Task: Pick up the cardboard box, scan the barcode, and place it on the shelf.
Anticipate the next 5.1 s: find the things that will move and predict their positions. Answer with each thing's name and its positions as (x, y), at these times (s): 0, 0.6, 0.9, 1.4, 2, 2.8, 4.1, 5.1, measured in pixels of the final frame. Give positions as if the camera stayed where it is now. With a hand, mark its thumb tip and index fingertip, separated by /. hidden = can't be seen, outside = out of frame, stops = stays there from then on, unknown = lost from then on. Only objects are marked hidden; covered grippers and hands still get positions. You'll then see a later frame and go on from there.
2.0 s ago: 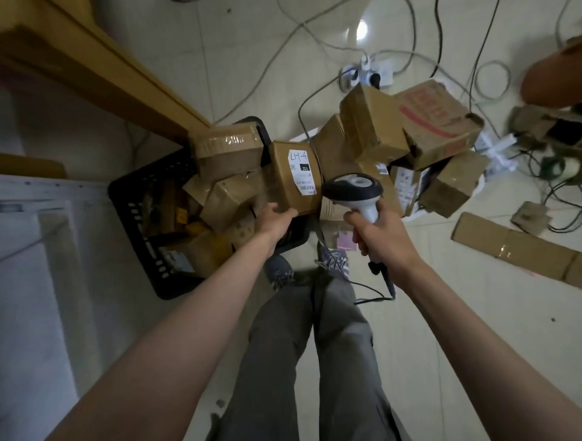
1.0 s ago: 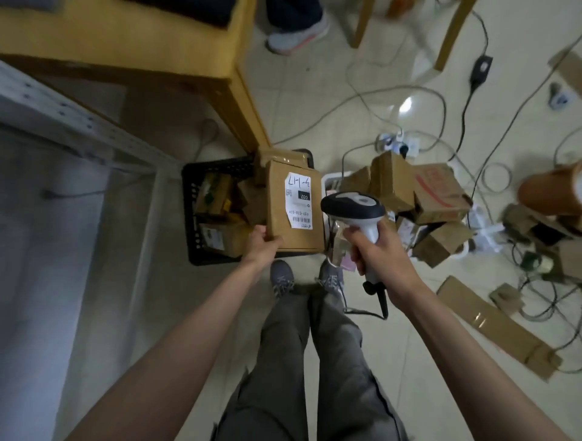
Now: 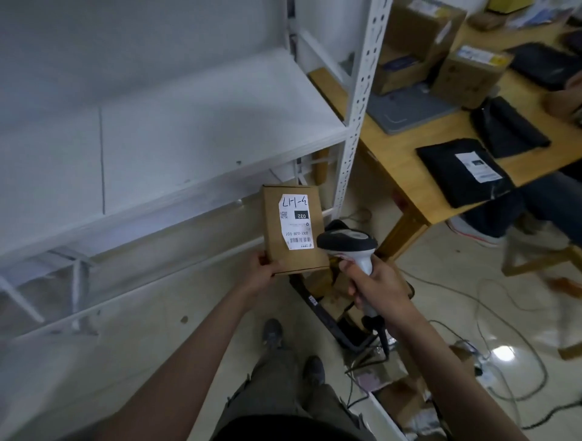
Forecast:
handheld barcode scanner: (351, 248) (326, 260) (247, 241) (104, 228) (23, 211) (19, 184) (330, 295) (349, 291)
flat cardboard box with handwritten label: (295, 228) (261, 230) (197, 226) (49, 241) outside outside hidden hidden
left hand: (282, 262)/(274, 256) (258, 273)/(250, 265) (201, 270)/(197, 264) (62, 283)/(68, 279) outside outside (270, 262)/(272, 261) (319, 279)/(323, 270)
right hand: (342, 260)/(344, 267) (316, 276)/(320, 279) (242, 259)/(247, 260) (99, 248)/(111, 244) (20, 229)/(31, 225) (18, 198)/(23, 197) (313, 304)/(316, 306) (340, 294)/(341, 297)

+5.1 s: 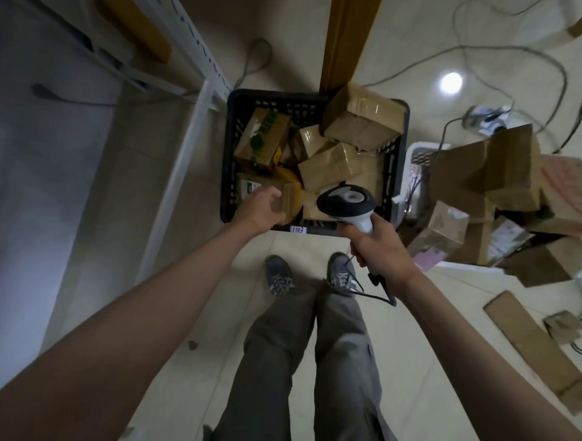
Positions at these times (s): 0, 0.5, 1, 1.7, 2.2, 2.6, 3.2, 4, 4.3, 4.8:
handheld barcode scanner: (350, 207) (334, 207) (342, 206) (179, 398) hidden hidden hidden hidden hidden hidden
flat taped cardboard box with 220 label: (267, 195) (271, 197) (277, 189) (104, 352) hidden hidden hidden hidden hidden hidden
left hand: (286, 214)/(280, 194) (275, 197)/(295, 179) (267, 197)/(259, 176) (4, 375)/(1, 371) unknown
right hand: (341, 225)/(346, 226) (326, 219)/(330, 222) (331, 222)/(338, 224) outside/(193, 433) unknown

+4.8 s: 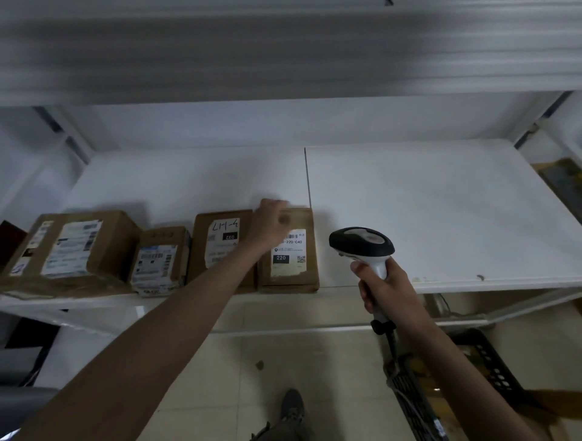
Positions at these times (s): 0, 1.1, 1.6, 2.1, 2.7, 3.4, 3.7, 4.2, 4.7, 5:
handheld barcode scanner: (365, 248) outside outside outside outside outside outside outside outside outside
small cardboard box with blue-and-white label: (500, 432) (500, 432) (500, 432) (500, 432) outside outside (553, 440) (549, 430) (462, 378) (425, 362)
left hand: (293, 220)/(289, 202) (484, 332)/(482, 323) outside outside outside/(527, 437) outside/(525, 417) outside/(537, 406) outside/(532, 395) (408, 394)/(447, 364) (358, 373)/(404, 367)
right hand: (353, 262)/(357, 263) outside outside outside outside outside outside outside outside outside

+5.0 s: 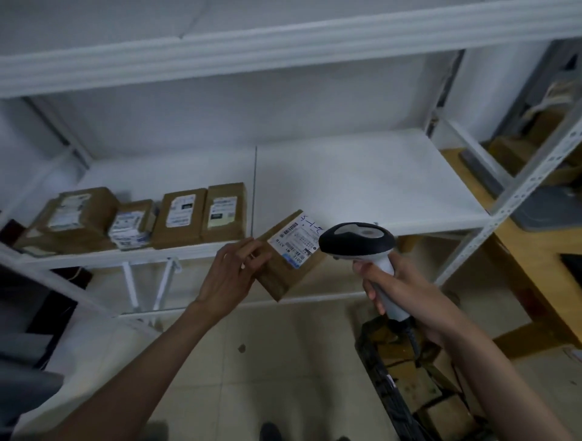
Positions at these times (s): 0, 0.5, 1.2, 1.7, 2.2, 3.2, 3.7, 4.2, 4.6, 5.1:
handheld barcode scanner: (360, 246) (302, 250) (285, 240) (290, 232) (317, 198) (324, 192) (383, 261) (514, 414) outside outside
small cardboard box with blue-and-white label: (289, 253) (251, 249) (241, 247) (248, 236) (268, 207) (264, 203) stops
left hand: (249, 266)/(263, 247) (207, 274)/(225, 248) (196, 271)/(212, 244) (213, 261)/(218, 233) (247, 236)/(250, 201) (260, 232)/(256, 201) (311, 252)/(317, 230) (402, 338)/(411, 325) (461, 398)/(465, 388) (434, 391)/(438, 380)
right hand: (356, 263)/(359, 271) (298, 265)/(308, 272) (279, 254)/(288, 265) (282, 244)/(290, 248) (309, 206)/(315, 214) (318, 202)/(323, 207) (375, 272)/(377, 275) (497, 417)/(503, 418) outside outside

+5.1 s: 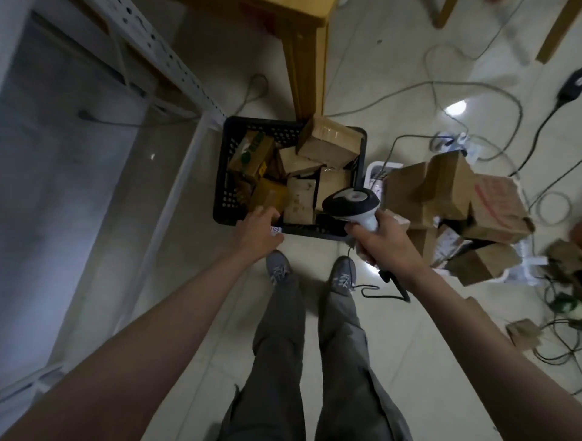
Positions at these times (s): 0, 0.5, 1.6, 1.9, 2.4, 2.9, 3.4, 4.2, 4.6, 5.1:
handheld barcode scanner: (355, 207) (315, 194) (299, 188) (285, 190) outside hidden hidden hidden hidden outside
small yellow cardboard box: (268, 196) (271, 198) (249, 204) (223, 225) (98, 333) outside outside outside outside outside
left hand: (281, 235)/(277, 217) (268, 204)/(260, 180) (245, 227)/(230, 191) (220, 251)/(188, 218) (59, 416)/outside outside outside outside outside outside
right hand: (349, 225)/(354, 223) (312, 204)/(315, 204) (295, 203)/(303, 209) (283, 212)/(296, 220) outside/(74, 426) unknown

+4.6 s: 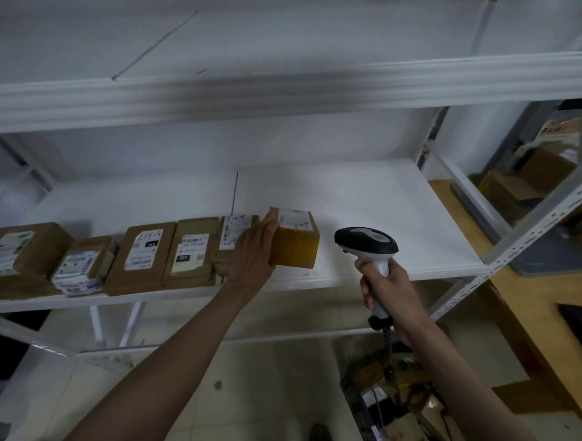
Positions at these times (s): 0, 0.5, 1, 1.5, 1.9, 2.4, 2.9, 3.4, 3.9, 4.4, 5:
handheld barcode scanner: (369, 246) (366, 232) (357, 234) (367, 254) (429, 334) outside outside outside outside outside (456, 434)
small yellow cardboard box: (294, 237) (292, 245) (287, 246) (282, 244) stops
stained pale cardboard box: (403, 429) (403, 429) (403, 429) (403, 429) (403, 429) (403, 429) (403, 429) (403, 429) (404, 434) (413, 430) (374, 396)
left hand: (272, 260)/(274, 221) (273, 281)/(282, 238) (286, 275)/(288, 239) (288, 273)/(287, 244) (337, 311)/(344, 296) (409, 426)/(415, 416) outside outside/(399, 430) outside/(391, 414) outside/(401, 406) (381, 417)/(353, 366)
right hand: (358, 260)/(360, 269) (357, 243)/(357, 248) (349, 245)/(350, 252) (356, 267)/(360, 278) (419, 353)/(418, 356) outside outside outside outside outside outside

